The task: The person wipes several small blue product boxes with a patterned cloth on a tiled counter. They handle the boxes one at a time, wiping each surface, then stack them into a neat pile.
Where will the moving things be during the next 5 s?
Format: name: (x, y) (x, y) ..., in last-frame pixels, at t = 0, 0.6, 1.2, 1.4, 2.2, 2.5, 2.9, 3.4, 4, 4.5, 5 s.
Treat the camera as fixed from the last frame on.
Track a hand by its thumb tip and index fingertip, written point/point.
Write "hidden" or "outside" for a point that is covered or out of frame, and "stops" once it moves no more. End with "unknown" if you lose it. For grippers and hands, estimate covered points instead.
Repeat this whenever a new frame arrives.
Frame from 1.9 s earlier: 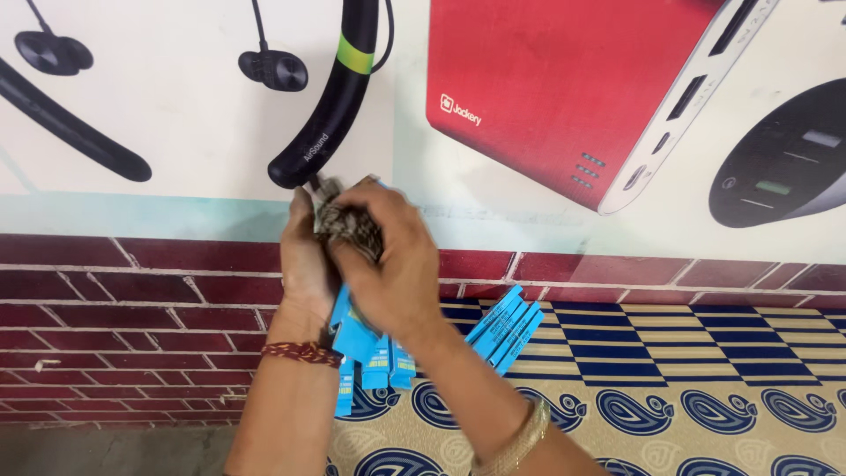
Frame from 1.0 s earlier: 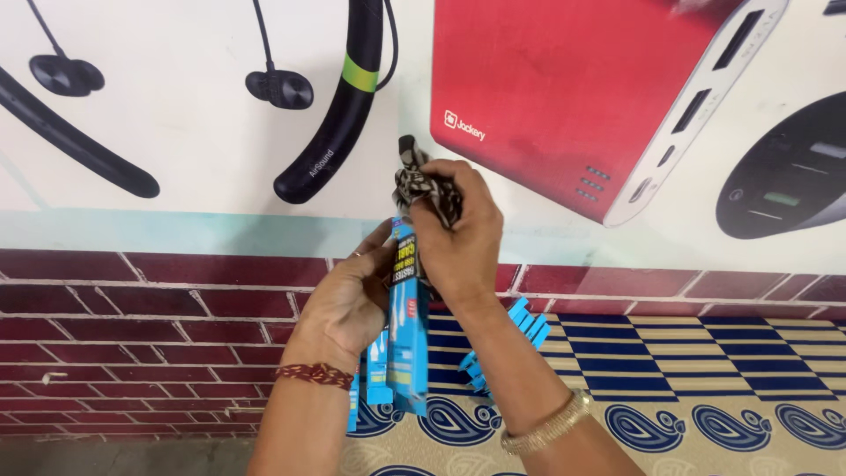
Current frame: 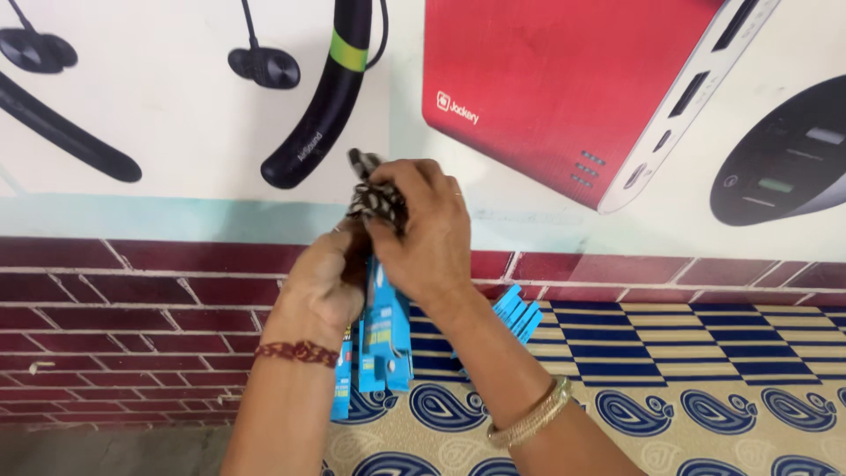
black and white patterned cloth: (375, 198) (399, 193) (377, 209) (399, 173) (349, 213) (354, 226) (369, 202) (371, 207) (374, 205) (366, 227) (387, 220)
blue cable box: (385, 301) (391, 291) (391, 280) (398, 273) (370, 268) (373, 276) (386, 275) (390, 285) (390, 292) (390, 312) (401, 320)
left hand: (358, 232)/(374, 214) (371, 228)/(389, 212) (352, 204)/(379, 193) (374, 214)/(398, 196) (301, 175)/(341, 168) (287, 186)/(348, 183) (287, 184)/(371, 181) (285, 177)/(379, 177) (297, 184)/(391, 191) (288, 190)/(370, 197) (341, 200)/(396, 197)
right hand: (382, 221)/(380, 179) (398, 215)/(402, 173) (380, 229)/(380, 184) (392, 197)/(398, 147) (354, 233)/(354, 183) (361, 253)/(355, 200) (365, 231)/(362, 180) (367, 225)/(362, 179) (373, 219)/(371, 174) (379, 248)/(373, 200) (384, 240)/(386, 193)

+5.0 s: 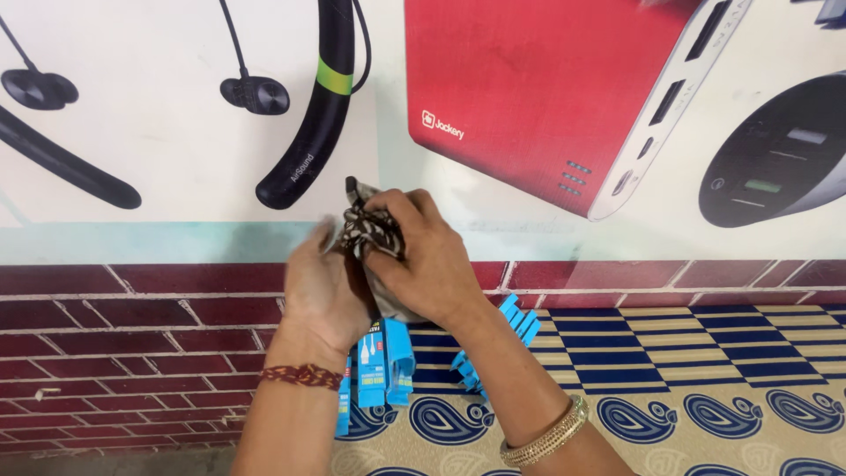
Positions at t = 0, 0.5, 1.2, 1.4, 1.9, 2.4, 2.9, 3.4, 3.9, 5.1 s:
black and white patterned cloth: (371, 235) (426, 205) (350, 246) (390, 207) (348, 252) (346, 289) (428, 284) (448, 282) (474, 291) (474, 291)
blue cable box: (394, 331) (383, 296) (395, 349) (408, 334) (382, 344) (348, 311) (348, 309) (373, 316) (384, 326) (381, 344)
left hand: (332, 217)/(386, 212) (361, 239)/(380, 228) (337, 230)/(364, 217) (373, 227)/(405, 221) (331, 225)/(358, 219) (303, 243)/(317, 240) (308, 253)/(323, 250) (346, 252)/(352, 246) (357, 277)/(357, 254) (365, 320)/(364, 309)
right hand: (373, 254)/(374, 209) (418, 204)/(421, 159) (362, 262)/(363, 217) (393, 214)/(399, 179) (350, 268)/(360, 219) (350, 306)/(351, 268) (427, 284)/(429, 268) (440, 285)/(445, 267) (411, 286)/(411, 280) (401, 336)/(406, 315)

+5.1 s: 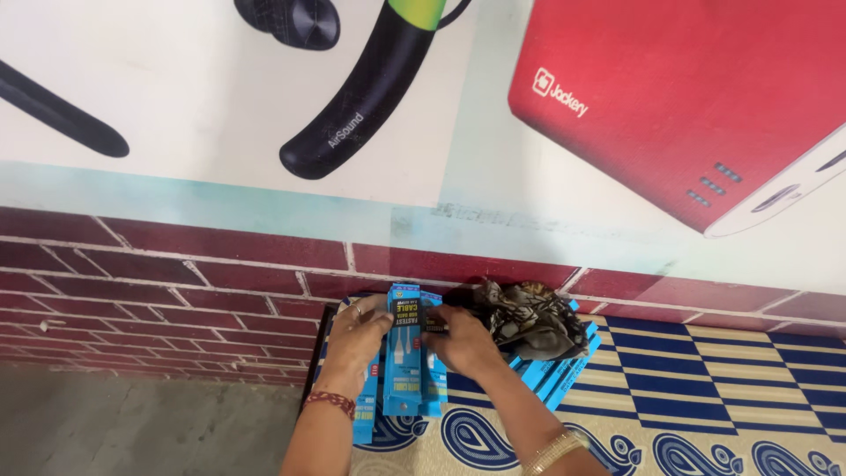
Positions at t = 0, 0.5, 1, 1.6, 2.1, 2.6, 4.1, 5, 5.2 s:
black and white patterned cloth: (526, 317) (526, 317) (526, 317) (526, 317) (526, 317) (594, 359) (723, 373) stops
blue cable box: (404, 346) (406, 361) (405, 366) (411, 383) (408, 365) (406, 381) (416, 388) (420, 361) (413, 359)
bundle of blue cable boxes: (555, 365) (533, 385) (535, 380) (617, 313) (524, 373) (500, 376) (500, 376) (591, 333) (604, 328)
left hand: (388, 318)/(387, 300) (425, 312)/(419, 291) (425, 324)/(419, 300) (442, 312)/(438, 292) (413, 313)/(411, 292) (438, 319)/(435, 298) (454, 322)/(450, 303) (436, 359)/(436, 339) (410, 357)/(411, 336)
right hand: (430, 339)/(436, 311) (558, 396)/(501, 357) (548, 407)/(507, 344) (635, 252)/(607, 235) (495, 324)/(536, 286) (553, 390)/(556, 353) (516, 353)/(547, 306) (599, 305)/(570, 310) (610, 307)/(586, 306)

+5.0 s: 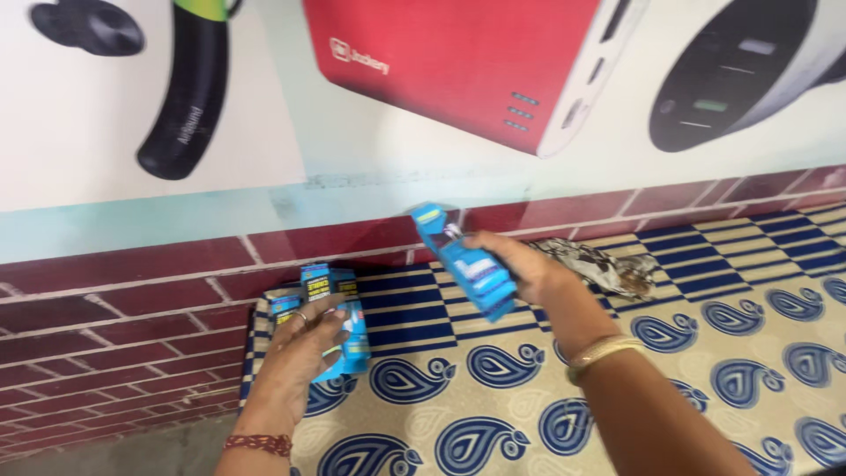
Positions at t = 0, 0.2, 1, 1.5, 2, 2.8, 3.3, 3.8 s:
bundle of blue cable boxes: (464, 262) (474, 256) (444, 312) stops
thin rubber band: hidden hidden hidden (566, 389) (536, 344) (314, 265) (320, 278) (342, 286)
left hand: (338, 312)/(341, 300) (315, 316)/(319, 303) (353, 317)/(355, 305) (437, 306)/(439, 294) (464, 300)/(461, 280) (311, 284)/(317, 281) (312, 276)/(314, 270) (302, 337)/(276, 313)
right hand: (467, 238)/(454, 252) (477, 238)/(468, 246) (487, 320)/(485, 303) (573, 398)/(570, 377) (538, 348)/(543, 341) (328, 241)/(327, 246) (329, 291)/(324, 281) (350, 284)/(358, 268)

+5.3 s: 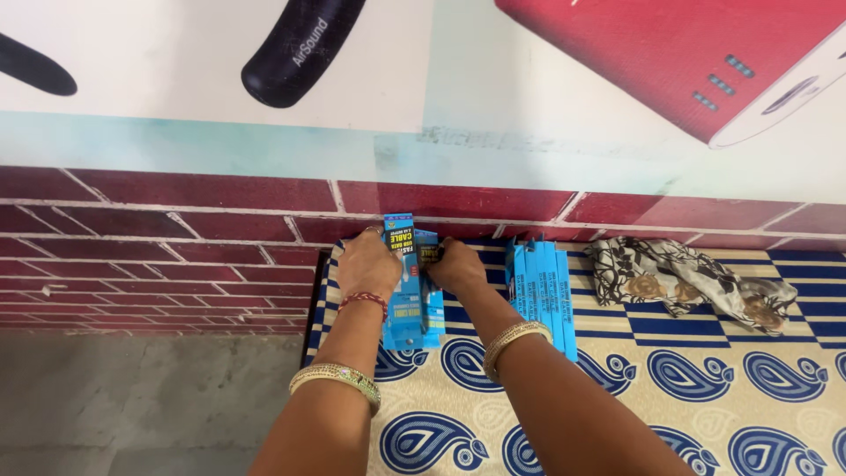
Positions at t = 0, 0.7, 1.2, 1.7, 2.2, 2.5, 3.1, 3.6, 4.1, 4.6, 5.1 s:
stack of blue cable boxes: (415, 299) (414, 289) (407, 285) (411, 291) (407, 293) (398, 272) (397, 309) (406, 310) (427, 312) (431, 308) (438, 321)
thin rubber band: hidden hidden hidden hidden hidden hidden hidden (425, 258) (453, 262) (445, 262) (450, 269)
left hand: (399, 252)/(384, 236) (395, 264)/(387, 246) (398, 241)/(384, 261) (414, 259)/(397, 265) (419, 279)/(394, 242) (415, 299)/(382, 211) (424, 323)/(387, 240) (429, 313)/(389, 220) (425, 302)/(413, 240) (422, 309)/(415, 261) (420, 302)/(428, 253)
right hand: (427, 268)/(441, 251) (435, 241)/(437, 246) (419, 243)/(424, 244) (416, 246)/(429, 254) (412, 263)/(411, 232) (419, 287)/(412, 189) (413, 324)/(416, 215) (409, 289)/(437, 216) (453, 295)/(436, 225) (443, 304)/(431, 244) (442, 302)/(436, 248)

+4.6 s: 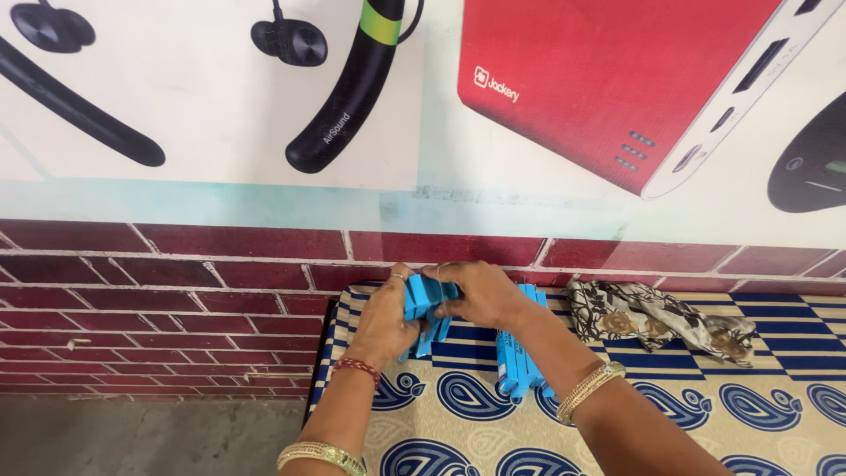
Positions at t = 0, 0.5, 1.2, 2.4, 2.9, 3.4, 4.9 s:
left hand: (422, 326)/(415, 285) (421, 316)/(426, 274) (418, 323)/(407, 276) (427, 324)/(421, 277) (428, 319)/(427, 273) (432, 321)/(424, 276) (427, 314)/(414, 260)
right hand: (439, 320)/(428, 272) (439, 318)/(433, 274) (437, 321)/(427, 255) (452, 307)/(437, 266) (449, 315)/(442, 275) (449, 319)/(441, 277) (444, 311)/(435, 269)

